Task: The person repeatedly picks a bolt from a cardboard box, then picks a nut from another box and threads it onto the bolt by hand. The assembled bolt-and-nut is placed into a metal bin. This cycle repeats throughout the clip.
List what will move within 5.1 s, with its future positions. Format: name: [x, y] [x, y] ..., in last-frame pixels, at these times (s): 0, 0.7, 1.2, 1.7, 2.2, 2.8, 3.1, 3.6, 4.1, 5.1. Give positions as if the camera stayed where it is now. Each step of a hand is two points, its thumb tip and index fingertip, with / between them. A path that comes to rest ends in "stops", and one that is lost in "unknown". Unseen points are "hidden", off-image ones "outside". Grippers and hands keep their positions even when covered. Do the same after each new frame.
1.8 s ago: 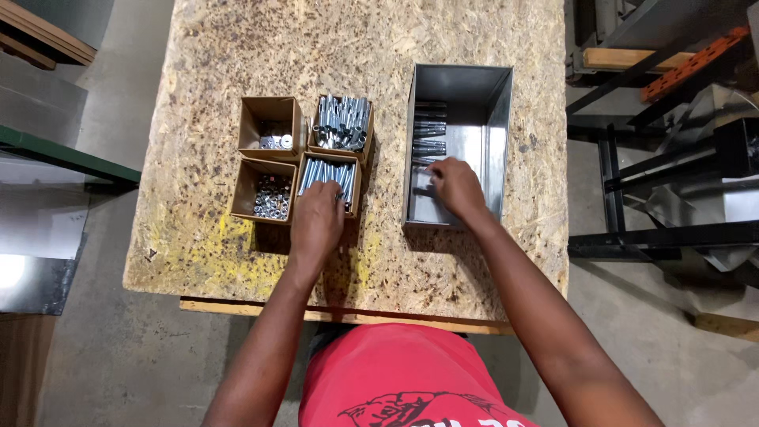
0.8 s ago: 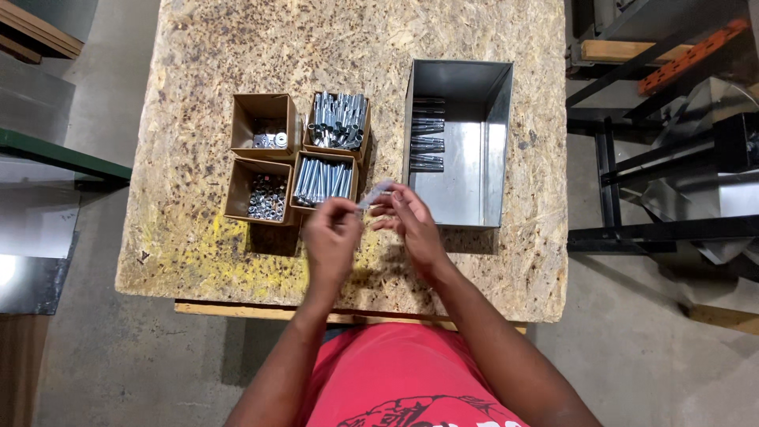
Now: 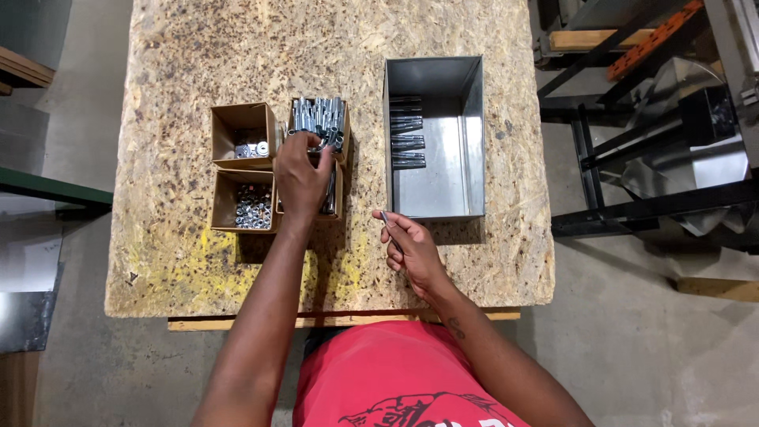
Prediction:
steel bolt: [387, 221] [389, 215] [375, 212] [352, 219] [338, 238] [332, 255] [345, 263] [343, 259] [337, 264] [334, 274]
metal sleeve: [318, 147] [335, 154] [350, 192] [318, 203] [332, 237] hidden hidden hidden hidden hidden
flat washer: hidden hidden hidden hidden hidden hidden hidden [257, 132] [315, 255] [334, 271]
left hand: [325, 147]/[318, 143] [318, 148]/[329, 147] [338, 184]/[348, 174] [309, 202]/[327, 191] [323, 239]/[329, 233] [266, 133]/[261, 131] [266, 130]/[265, 134] [258, 128]/[264, 127] [311, 248]/[318, 244] [274, 195]/[278, 196]
right hand: [389, 224]/[377, 213] [392, 224]/[387, 206] [377, 220]/[377, 206] [353, 226]/[353, 211] [341, 239]/[340, 235] [337, 258]/[342, 255] [348, 271]/[353, 267] [349, 260]/[350, 260] [339, 257]/[341, 258] [334, 270]/[336, 268]

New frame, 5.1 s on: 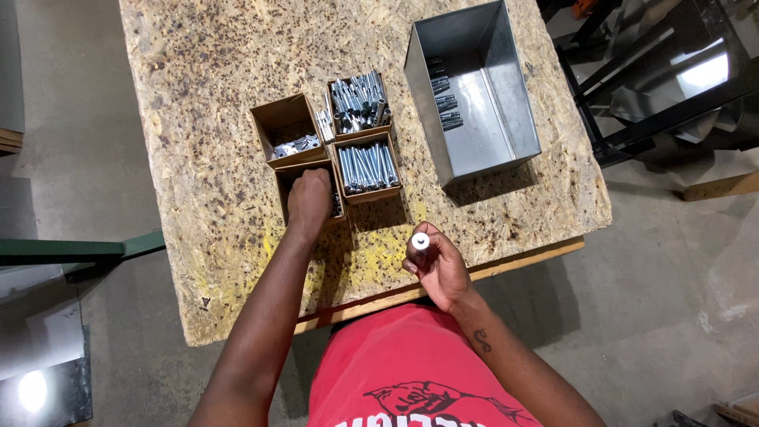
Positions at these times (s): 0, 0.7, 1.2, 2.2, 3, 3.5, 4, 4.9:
steel bolt: [421, 244] [415, 246] [419, 241] [420, 242] [406, 237] [406, 234] [419, 236] [447, 227]
flat washer: [420, 241] [415, 242] [418, 235] [420, 236] [407, 234] [407, 231] [419, 233] [444, 225]
hex nut: hidden [356, 189] [408, 239] [418, 235] [405, 232] [403, 229] [419, 232] [444, 223]
left hand: [320, 191]/[324, 192] [354, 196]/[355, 186] [412, 241]/[406, 231] [411, 239]/[418, 233] [400, 232]/[407, 207] [397, 228]/[402, 190] [409, 224]/[418, 192] [446, 223]/[437, 189]
right hand: [421, 240]/[420, 238] [418, 242]/[417, 241] [423, 233]/[422, 234] [420, 231]/[421, 237] [405, 230]/[396, 221] [404, 225]/[399, 216] [417, 231]/[413, 224] [440, 222]/[431, 217]

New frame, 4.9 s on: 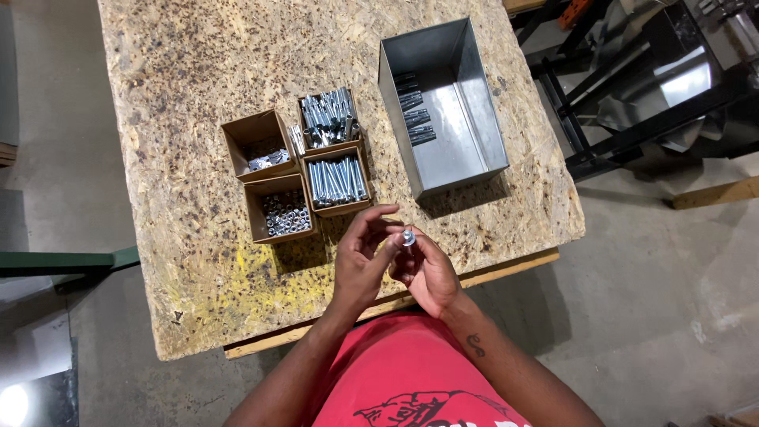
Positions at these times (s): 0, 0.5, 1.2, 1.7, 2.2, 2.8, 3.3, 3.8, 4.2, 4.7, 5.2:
steel bolt: [408, 241] [413, 222] [414, 215] [423, 220] [420, 150] [407, 150] [423, 142] stops
steel bolt: hidden hidden hidden hidden hidden hidden [331, 177] [402, 175] [415, 194] [423, 197] [432, 182]
metal sleeve: hidden hidden hidden hidden hidden hidden hidden hidden hidden [323, 110] [371, 150]
left hand: [403, 237]/[394, 203] [413, 217]/[401, 197] [409, 214]/[405, 206] [416, 223]/[413, 214] [352, 195]/[345, 189] [342, 193]/[345, 180] [344, 195]/[340, 194] [375, 148]/[373, 146] [330, 113]/[320, 107] [327, 120]/[320, 116] [350, 151]/[355, 149]
right hand: [404, 235]/[396, 230] [417, 218]/[415, 225] [419, 217]/[417, 226] [424, 214]/[428, 235] [427, 158]/[421, 151] [414, 153]/[410, 144] [398, 171]/[395, 169] [396, 167]/[378, 172] [408, 190]/[393, 196] [416, 190]/[398, 198] [435, 186]/[416, 177]

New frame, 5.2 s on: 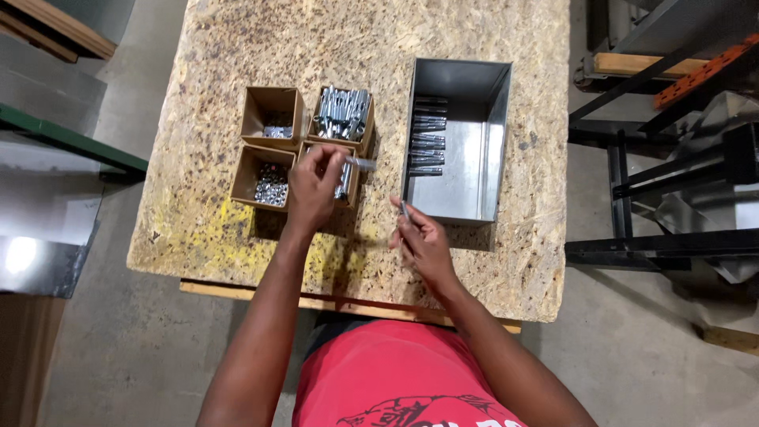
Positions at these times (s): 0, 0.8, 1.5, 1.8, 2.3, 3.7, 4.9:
steel bolt: [406, 213] [367, 238] [348, 262] [346, 275] [330, 265] [322, 263] [314, 257]
metal sleeve: [359, 163] [364, 235] hidden hidden hidden hidden hidden
flat washer: hidden hidden hidden hidden [290, 115] [324, 259] [316, 251]
left hand: [338, 156]/[346, 156] [368, 238]/[371, 225] [298, 122]/[295, 123] [298, 121]/[299, 125] [292, 115]/[288, 117] [300, 183]/[303, 186] [299, 190]/[304, 192]
right hand: [403, 218]/[396, 203] [375, 236]/[370, 233] [348, 261]/[353, 254] [347, 274]/[351, 266] [332, 263]/[335, 256] [327, 266]/[328, 257] [319, 259]/[318, 251]

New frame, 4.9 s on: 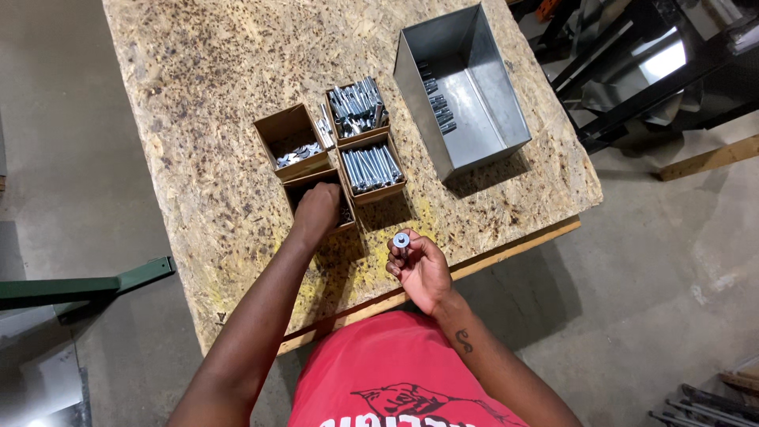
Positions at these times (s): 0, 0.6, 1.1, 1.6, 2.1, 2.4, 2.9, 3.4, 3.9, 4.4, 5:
steel bolt: [402, 246] [403, 244] [405, 246] [408, 240] [414, 239] [422, 235] [457, 204] [470, 186] stops
flat washer: [401, 240] [402, 240] [404, 242] [406, 237] [413, 237] [420, 232] [451, 205] [470, 182] [464, 181] [463, 184] hidden
hex nut: hidden hidden [346, 215] [406, 236] [413, 234] [424, 228] [462, 197] [487, 171] [483, 168] [480, 172] hidden
left hand: [331, 205]/[336, 205] [331, 227]/[338, 226] [348, 220]/[347, 218] [402, 237]/[405, 230] [410, 234]/[412, 228] [422, 224]/[421, 219] [462, 192]/[459, 187] [483, 168]/[472, 165] [488, 169]/[477, 158] [475, 178]/[482, 155] [460, 183]/[464, 176]
right hand: [409, 244]/[402, 239] [410, 243]/[403, 239] [412, 245]/[407, 242] [413, 239]/[412, 236] [419, 239]/[418, 236] [427, 234]/[426, 231] [462, 207]/[456, 206] [478, 184]/[469, 184] [475, 181]/[466, 181] [473, 181]/[466, 180] [466, 193]/[460, 197]

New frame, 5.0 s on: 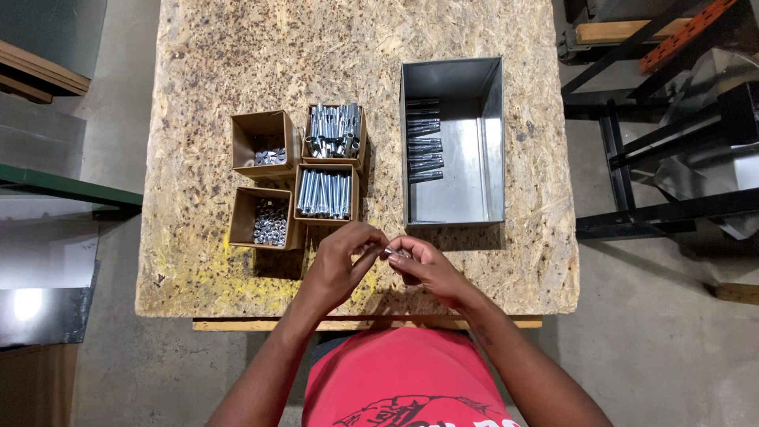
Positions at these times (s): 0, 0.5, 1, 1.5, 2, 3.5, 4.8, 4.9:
steel bolt: [393, 253] [428, 188] stops
steel bolt: hidden hidden [327, 201] [376, 187] [415, 218] [331, 252] [319, 281] [315, 281]
left hand: [381, 249]/[387, 243] [348, 213]/[348, 203] [325, 211]/[330, 203] [366, 214]/[366, 208] [349, 136]/[342, 133] [277, 175]/[283, 177] [275, 166]/[276, 170] [276, 217]/[278, 218]
right hand: [389, 259]/[386, 259] [428, 199]/[424, 190] [416, 190]/[417, 181] [411, 175]/[394, 174] [414, 209]/[402, 212] [332, 241]/[333, 240] [321, 279]/[320, 276] [318, 278]/[315, 276]

